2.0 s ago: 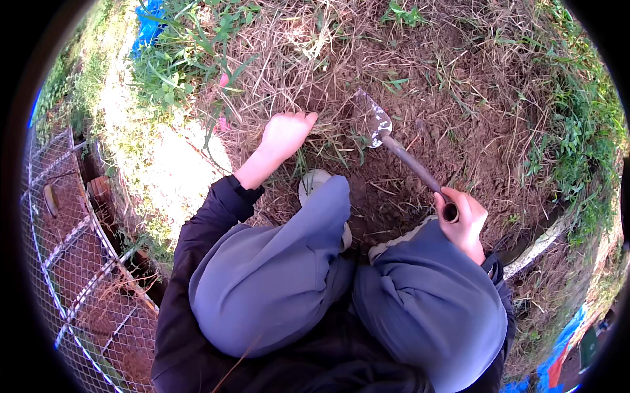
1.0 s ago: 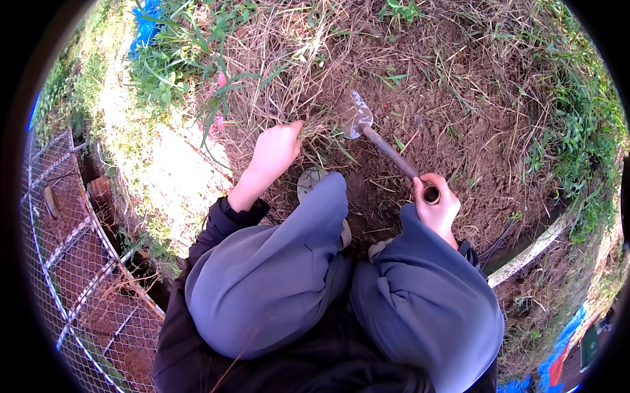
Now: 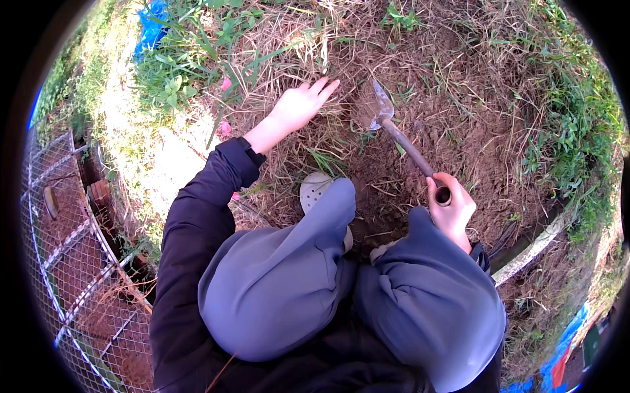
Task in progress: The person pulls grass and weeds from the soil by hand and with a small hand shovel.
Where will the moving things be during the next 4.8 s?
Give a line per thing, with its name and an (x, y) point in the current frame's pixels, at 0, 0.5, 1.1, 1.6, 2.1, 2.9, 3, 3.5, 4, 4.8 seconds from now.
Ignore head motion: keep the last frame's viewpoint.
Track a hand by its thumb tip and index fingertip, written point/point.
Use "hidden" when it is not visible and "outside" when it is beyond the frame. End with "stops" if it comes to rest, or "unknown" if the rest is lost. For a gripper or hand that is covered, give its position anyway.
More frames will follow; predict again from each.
small metal hand shovel: (401, 139) (374, 130) (420, 143) (376, 154) (377, 158) (394, 156) (396, 159) (373, 139) (467, 125) (443, 125)
bunch of dry grass and green weeds: (300, 110) (322, 124) (316, 148) (318, 129) (328, 134) (316, 131) (318, 134) (266, 58) (210, 5) (322, 14)
left hand: (307, 103)/(332, 79) (314, 127)/(311, 122) (305, 155)/(307, 130) (313, 135)/(302, 133) (314, 139)/(307, 137) (308, 138)/(311, 119) (306, 139)/(309, 124) (250, 71)/(247, 63) outside (358, 45)/(372, 27)
right hand: (430, 179)/(439, 176) (397, 167)/(403, 166) (451, 190)/(459, 187) (412, 193)/(419, 191) (405, 197)/(413, 197) (420, 197)/(428, 196) (422, 200)/(429, 199) (406, 170)/(415, 171) (494, 182)/(497, 183) (461, 172)/(469, 173)

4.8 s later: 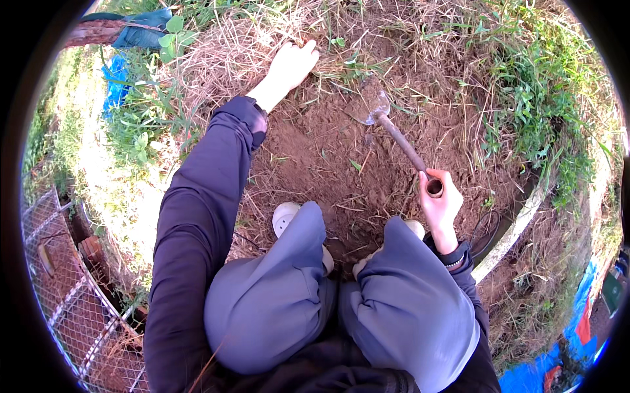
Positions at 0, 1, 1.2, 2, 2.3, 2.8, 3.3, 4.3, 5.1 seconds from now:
small metal hand shovel: (395, 133) (367, 47) (379, 72) (397, 98) (427, 131) (366, 107) (361, 97) (349, 104) (342, 84)
bunch of dry grass and green weeds: (266, 49) (244, 11) (216, 27) (295, 24) (283, 14) (162, 94) (251, 36) (180, 62) (244, 48)
left hand: (304, 71)/(314, 52) (245, 7)/(236, 17) (216, 18)/(206, 26) (338, 30)/(325, 8) (291, 24)/(287, 15) (170, 117)/(161, 108) (258, 55)/(247, 32) (192, 79)/(185, 67) (270, 49)/(270, 23)
right hand: (422, 174)/(430, 173) (380, 75)/(391, 75) (402, 103)/(412, 102) (415, 135)/(424, 135) (448, 177)/(456, 177) (398, 143)/(408, 142) (389, 129)/(398, 127) (374, 130)/(383, 128) (375, 110)/(382, 107)

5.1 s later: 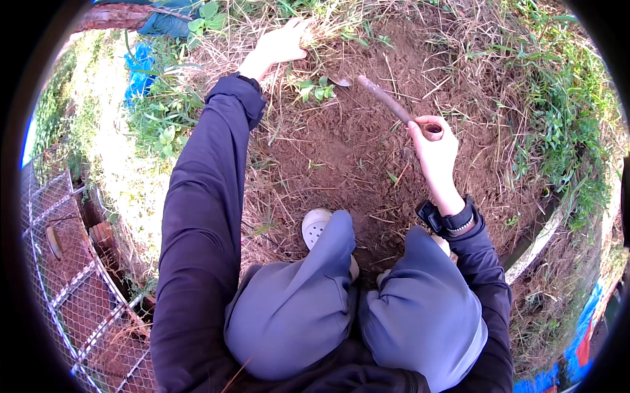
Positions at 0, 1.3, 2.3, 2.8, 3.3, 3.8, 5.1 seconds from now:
small metal hand shovel: (381, 95) (367, 107) (348, 73) (427, 156) (362, 131) (416, 163) (412, 155)
bunch of dry grass and green weeds: (276, 49) (286, 59) (282, 65) (269, 94) (209, 152) (239, 93) (239, 93)
left hand: (303, 51)/(303, 24) (303, 69)/(286, 72) (291, 82)/(274, 86) (276, 124)/(267, 120) (230, 176)/(221, 168) (289, 83)/(263, 55) (258, 157)/(218, 170)
right hand: (413, 125)/(420, 122) (395, 137)/(405, 135) (374, 91)/(384, 92) (460, 190)/(467, 188) (394, 153)/(402, 153) (452, 194)/(460, 193) (448, 186)/(456, 184)

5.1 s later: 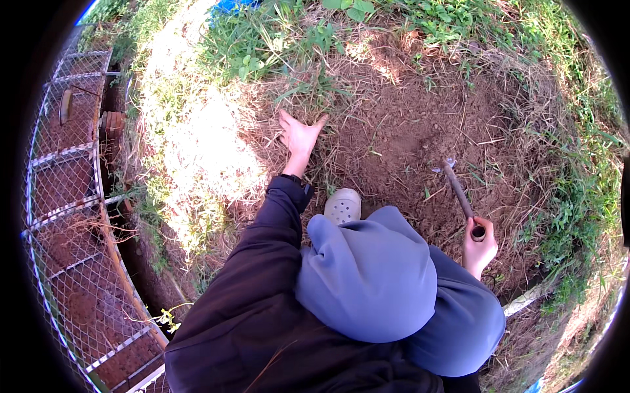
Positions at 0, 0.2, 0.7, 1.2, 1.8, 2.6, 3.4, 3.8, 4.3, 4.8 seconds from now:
small metal hand shovel: (454, 182) (451, 183) (452, 183) (451, 184) (453, 172) (356, 169) (401, 161) (404, 165) (371, 174) (379, 166)
bunch of dry grass and green weeds: (303, 98) (305, 98) (264, 149) (287, 131) (299, 97) (266, 117) (288, 148) (271, 149) (234, 130) (262, 134)
left hand: (320, 120)/(277, 111) (312, 116)/(278, 99) (261, 167)/(243, 152) (324, 169)/(313, 131) (305, 109)/(293, 87) (273, 124)/(255, 110) (300, 177)/(320, 154) (275, 173)/(285, 154) (235, 159)/(233, 130) (284, 152)/(249, 136)
right hand: (470, 219)/(477, 220) (466, 219)/(472, 220) (468, 219)/(473, 220) (466, 227)/(471, 227) (479, 224)/(486, 224) (387, 194)/(395, 193) (434, 195)/(441, 196) (437, 201)/(444, 201) (409, 202)/(417, 201) (413, 192)/(420, 193)

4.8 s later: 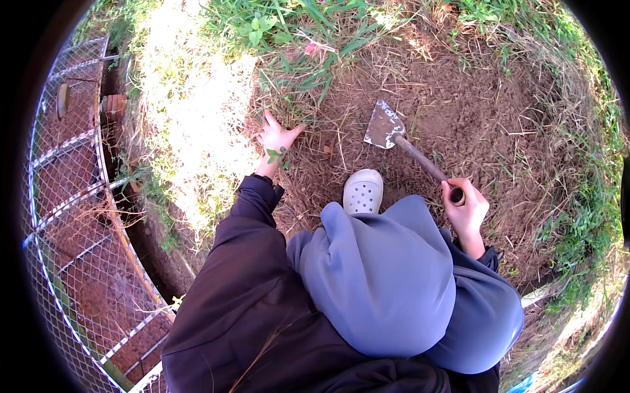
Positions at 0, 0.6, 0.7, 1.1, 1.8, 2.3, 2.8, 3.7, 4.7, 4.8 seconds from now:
small metal hand shovel: (409, 149) (425, 161) (427, 163) (422, 164) (346, 162) (390, 126) (559, 202) (546, 251) (566, 344) (557, 364)
bunch of dry grass and green weeds: (276, 106) (256, 126) (252, 137) (252, 132) (189, 108) (81, 81) hidden (583, 202) hidden hidden
left hand: (300, 126)/(261, 109) (265, 151)/(246, 132) (264, 159)/(244, 141) (265, 153)/(250, 156) (199, 132)/(188, 128) (75, 81)/(71, 79) unknown
right hand: (444, 181)/(452, 183) (453, 194)/(461, 196) (459, 196)/(467, 199) (457, 201)/(466, 201) (378, 181)/(388, 176) (432, 149)/(443, 148) (550, 262)/(552, 263) (539, 269)/(537, 270) (545, 362)/(545, 358) (538, 379)/(538, 375)

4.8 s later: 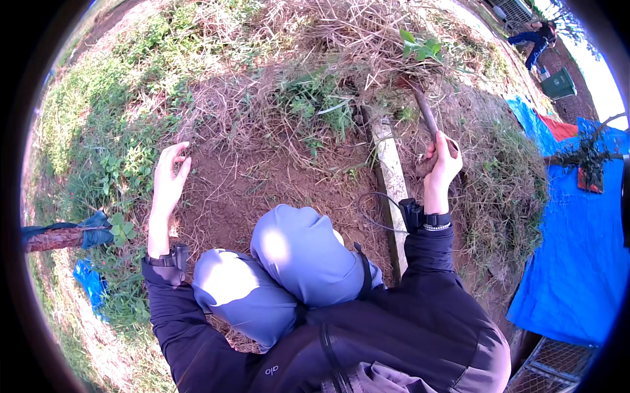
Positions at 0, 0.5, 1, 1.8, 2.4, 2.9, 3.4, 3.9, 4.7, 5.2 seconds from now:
small metal hand shovel: (425, 110) (524, 196) (442, 177) (448, 177) (290, 169) (256, 160) (230, 113) (221, 123) (363, 172) (366, 154)
bunch of dry grass and green weeds: (379, 41) (529, 182) (491, 179) stops
small tuft of dry straw: hidden hidden hidden hidden (229, 153) (195, 210) (202, 233) (204, 219) (212, 223) (211, 223)
left hand: (188, 160)/(186, 144) (180, 184)/(177, 172) (179, 195)/(178, 184) (257, 158)/(270, 144) (225, 160)/(220, 162) (199, 212)/(198, 218) (208, 239)/(203, 238) (208, 223)/(198, 216) (216, 230)/(208, 221) (210, 229)/(204, 216)
right hand: (440, 133)/(438, 134) (504, 208)/(511, 206) (459, 193)/(458, 199) (472, 206)/(472, 206) (322, 179)/(326, 174) (278, 172)/(282, 166) (239, 115)/(247, 113) (242, 131)/(246, 127) (381, 195)/(386, 195) (388, 176)/(388, 179)

